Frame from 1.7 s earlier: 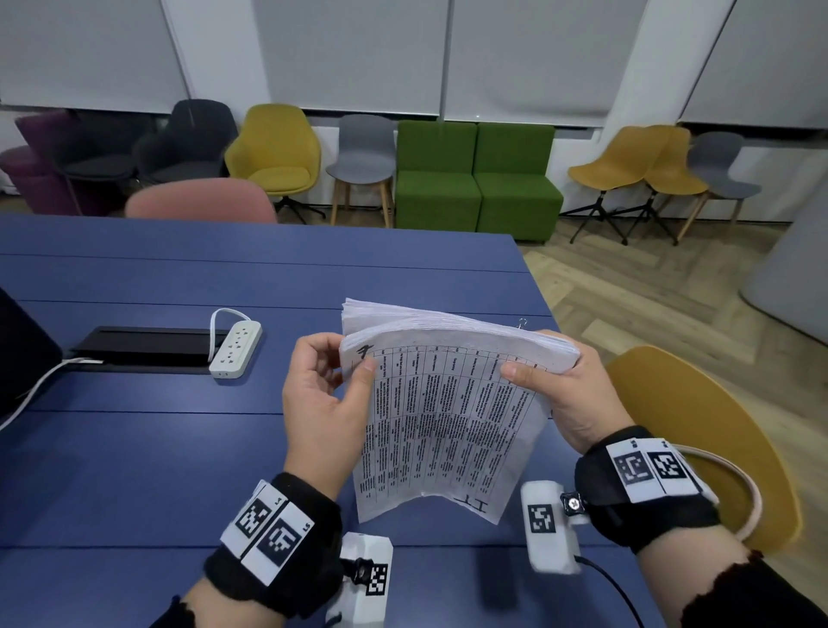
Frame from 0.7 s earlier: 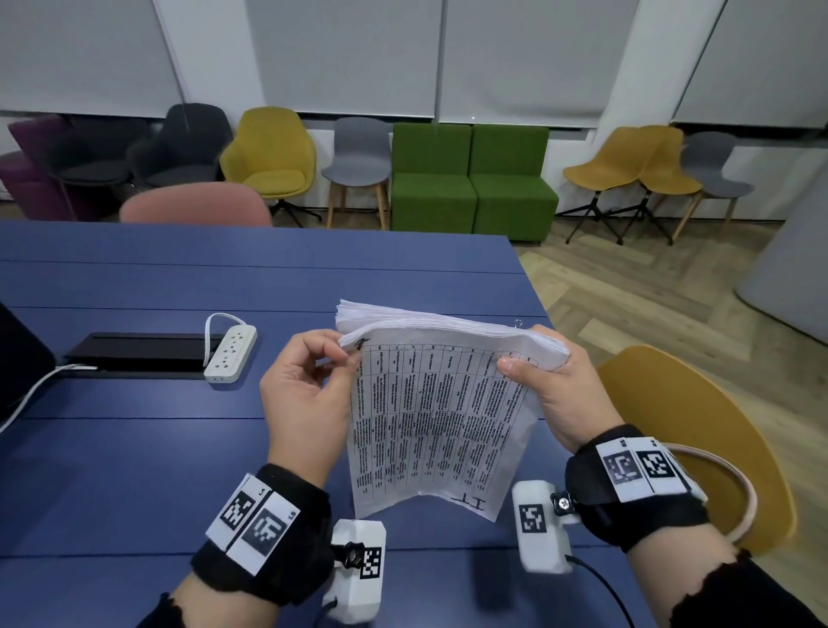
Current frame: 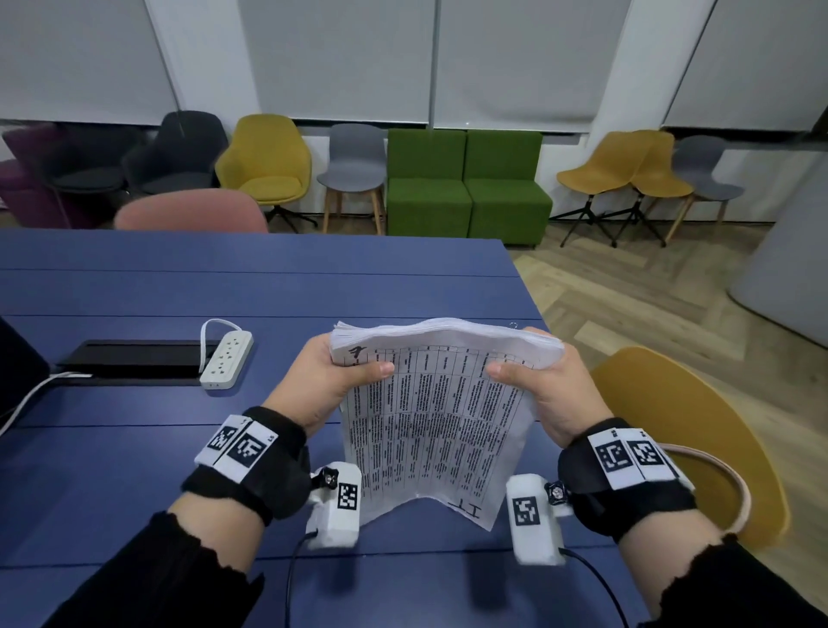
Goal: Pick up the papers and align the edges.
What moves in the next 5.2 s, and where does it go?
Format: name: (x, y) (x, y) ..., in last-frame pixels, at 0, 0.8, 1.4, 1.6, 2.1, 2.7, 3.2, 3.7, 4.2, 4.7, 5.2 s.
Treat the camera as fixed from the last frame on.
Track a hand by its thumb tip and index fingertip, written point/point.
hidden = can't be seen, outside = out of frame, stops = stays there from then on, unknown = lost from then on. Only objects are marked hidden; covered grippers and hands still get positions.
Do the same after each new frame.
stack of printed papers: (436, 414) (431, 411) (429, 415) (435, 420) (431, 412) (432, 411) (428, 418) (420, 405) (406, 417) (417, 404) (419, 436)
left hand: (395, 371)/(395, 340) (382, 359)/(397, 343) (374, 364)/(391, 363) (387, 367)/(390, 351) (377, 366)/(394, 355) (372, 390)/(388, 384) (369, 397)/(387, 390) (320, 396)/(326, 367) (317, 385)/(331, 385) (321, 397)/(332, 389) (346, 433)/(337, 422)
right hand: (485, 373)/(488, 347) (480, 371)/(495, 347) (483, 358)/(490, 351) (493, 362)/(504, 322) (489, 349)/(491, 343) (470, 428)/(466, 413) (476, 463)/(469, 456) (520, 388)/(532, 401) (512, 413)/(533, 407) (506, 398)/(517, 380) (498, 427)/(516, 420)

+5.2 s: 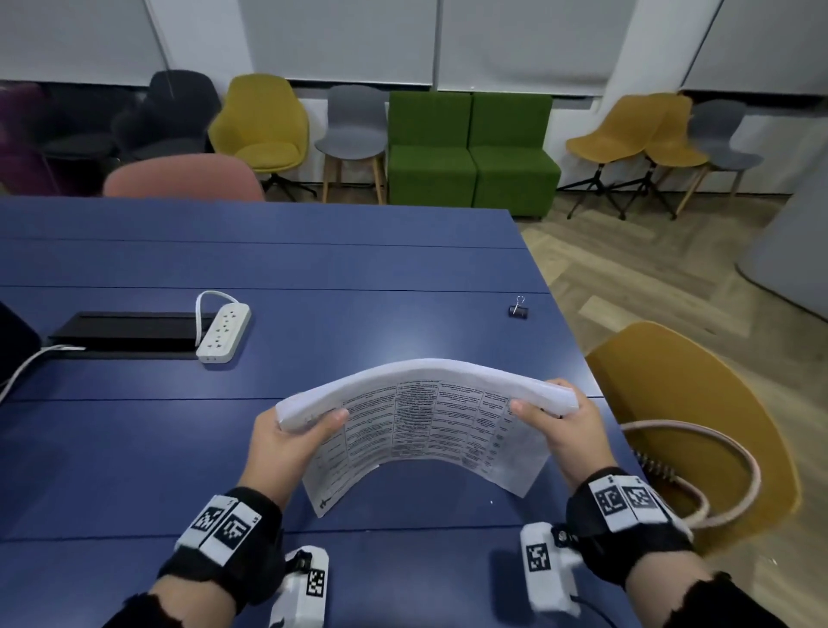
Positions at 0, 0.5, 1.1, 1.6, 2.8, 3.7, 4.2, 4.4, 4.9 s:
left hand: (347, 411)/(338, 399) (314, 378)/(335, 389) (338, 393)/(333, 393) (344, 409)/(340, 391) (323, 368)/(337, 382) (349, 407)/(344, 391) (342, 416)/(334, 392) (350, 413)/(339, 399) (329, 411)/(311, 385)
right hand: (507, 405)/(526, 398) (541, 369)/(546, 395) (520, 405)/(532, 392) (521, 417)/(540, 396) (526, 373)/(538, 381) (519, 413)/(534, 397) (523, 419)/(539, 396) (518, 419)/(536, 399) (525, 417)/(547, 408)

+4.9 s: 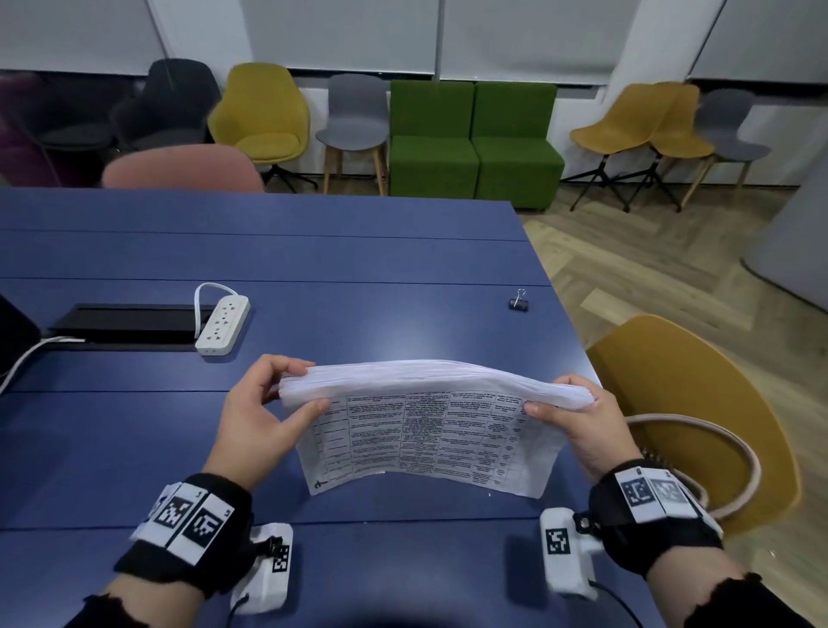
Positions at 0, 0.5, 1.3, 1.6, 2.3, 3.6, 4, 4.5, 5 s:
stack of printed papers: (430, 420) (429, 420) (430, 411) (439, 393) (434, 407) (435, 407) (434, 406) (428, 407) (426, 411)
left hand: (326, 404)/(307, 378) (311, 403)/(300, 401) (350, 441)/(333, 391) (360, 473)/(335, 375) (332, 396)/(302, 402) (317, 383)/(297, 374) (349, 397)/(341, 373) (345, 412)/(340, 385) (309, 362)/(325, 383)
right hand: (524, 411)/(546, 402) (524, 412)/(545, 403) (527, 408)/(548, 403) (533, 395)/(559, 394) (532, 410)/(548, 397) (528, 405)/(551, 397) (523, 404)/(553, 396) (515, 408)/(536, 393) (546, 360)/(549, 383)

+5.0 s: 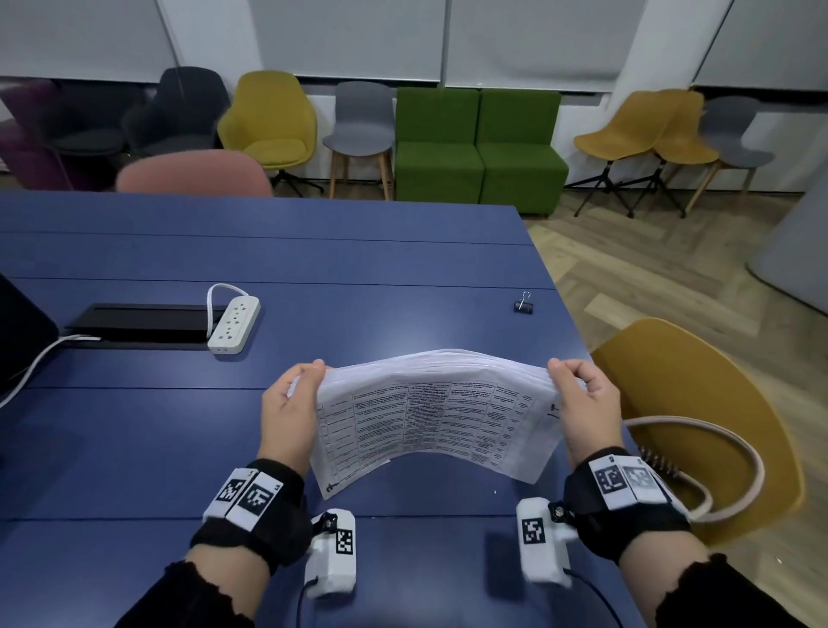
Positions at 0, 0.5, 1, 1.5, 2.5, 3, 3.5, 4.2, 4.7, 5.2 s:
stack of printed papers: (435, 407) (437, 401) (435, 411) (454, 417) (447, 378) (436, 374) (440, 368) (440, 375) (442, 377) (447, 372)
left hand: (322, 358)/(337, 379) (352, 396)/(341, 388) (357, 420)/(349, 391) (450, 414)/(456, 328) (389, 355)/(385, 374) (387, 373)/(393, 353) (379, 290)/(389, 291) (389, 304)/(402, 295) (395, 317)/(410, 306) (394, 314)/(417, 304)
right hand: (551, 358)/(554, 381) (525, 390)/(548, 391) (513, 419)/(525, 395) (526, 425)/(522, 398) (533, 339)/(536, 308) (479, 361)/(485, 322) (520, 274)/(514, 306) (491, 310)/(505, 308) (495, 325)/(496, 310) (498, 321)/(494, 302)

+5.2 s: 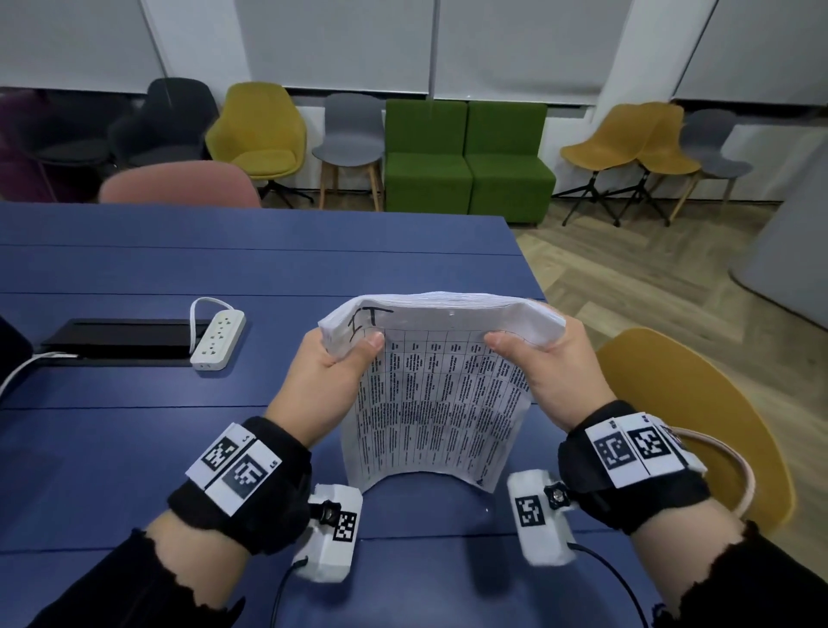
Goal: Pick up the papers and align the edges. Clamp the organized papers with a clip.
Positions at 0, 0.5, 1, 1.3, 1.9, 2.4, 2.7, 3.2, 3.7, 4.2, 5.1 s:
stack of printed papers: (435, 391) (435, 392) (432, 379) (433, 382) (437, 376) (433, 393) (421, 430) (416, 426) (413, 421) (413, 429) (422, 389)
black binder clip: (511, 313) (511, 313) (511, 313) (511, 313) (511, 313) (511, 313) (511, 313) (511, 313) (511, 310) (500, 388) (514, 452)
left hand: (380, 331)/(403, 321) (384, 358)/(402, 352) (379, 355)/(396, 348) (385, 373)/(398, 364) (385, 386)/(399, 379) (388, 385)/(394, 389) (382, 424)/(389, 418) (381, 417)/(378, 415) (376, 417)/(383, 410) (373, 419)/(377, 414) (366, 395)/(372, 389)
right hand: (486, 337)/(482, 318) (484, 349)/(483, 329) (476, 343)/(474, 322) (472, 367)/(471, 350) (475, 375)/(475, 363) (466, 383)/(464, 368) (449, 408)/(454, 400) (506, 337)/(511, 321) (505, 327)/(501, 316) (506, 400)/(485, 389) (466, 363)/(464, 341)

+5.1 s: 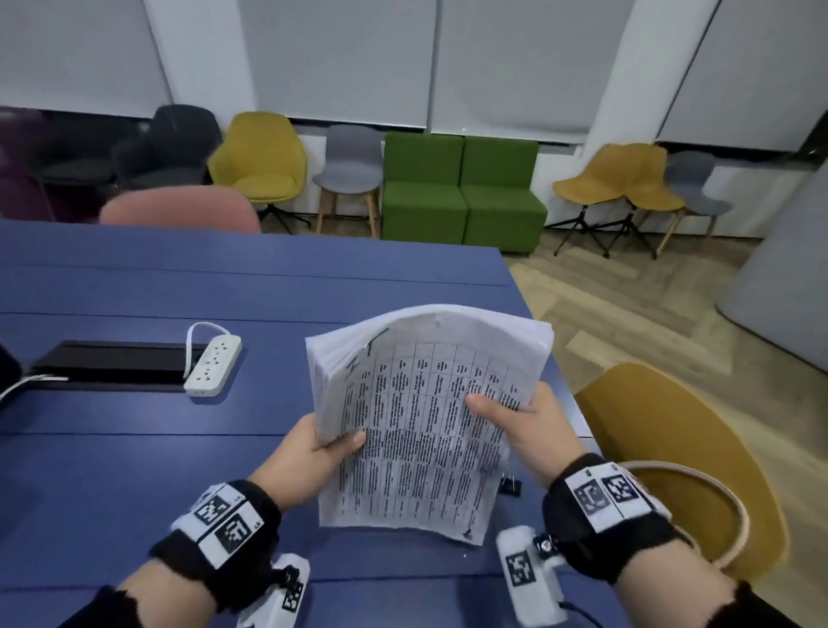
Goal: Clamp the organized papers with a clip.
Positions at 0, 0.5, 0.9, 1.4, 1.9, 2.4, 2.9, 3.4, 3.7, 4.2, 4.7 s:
stack of printed papers: (422, 425) (423, 426) (423, 429) (424, 430) (424, 437) (421, 443) (429, 449) (429, 443) (429, 439) stops
left hand: (365, 428)/(371, 422) (375, 372)/(388, 350) (372, 339)/(391, 334) (373, 342)/(393, 341) (378, 354)/(390, 337) (375, 355)/(389, 347) (431, 336)/(421, 338) (424, 334)/(411, 337) (414, 330)/(389, 342) (408, 341)/(387, 359) (411, 337)/(395, 351)
right hand: (466, 400)/(464, 378) (473, 391)/(479, 359) (491, 338)/(475, 344) (480, 354)/(485, 354) (464, 354)/(465, 327) (461, 354)/(490, 361) (464, 357)/(493, 363) (526, 363)/(545, 373) (525, 362)/(542, 374) (505, 465)/(500, 453) (524, 449)/(530, 459)

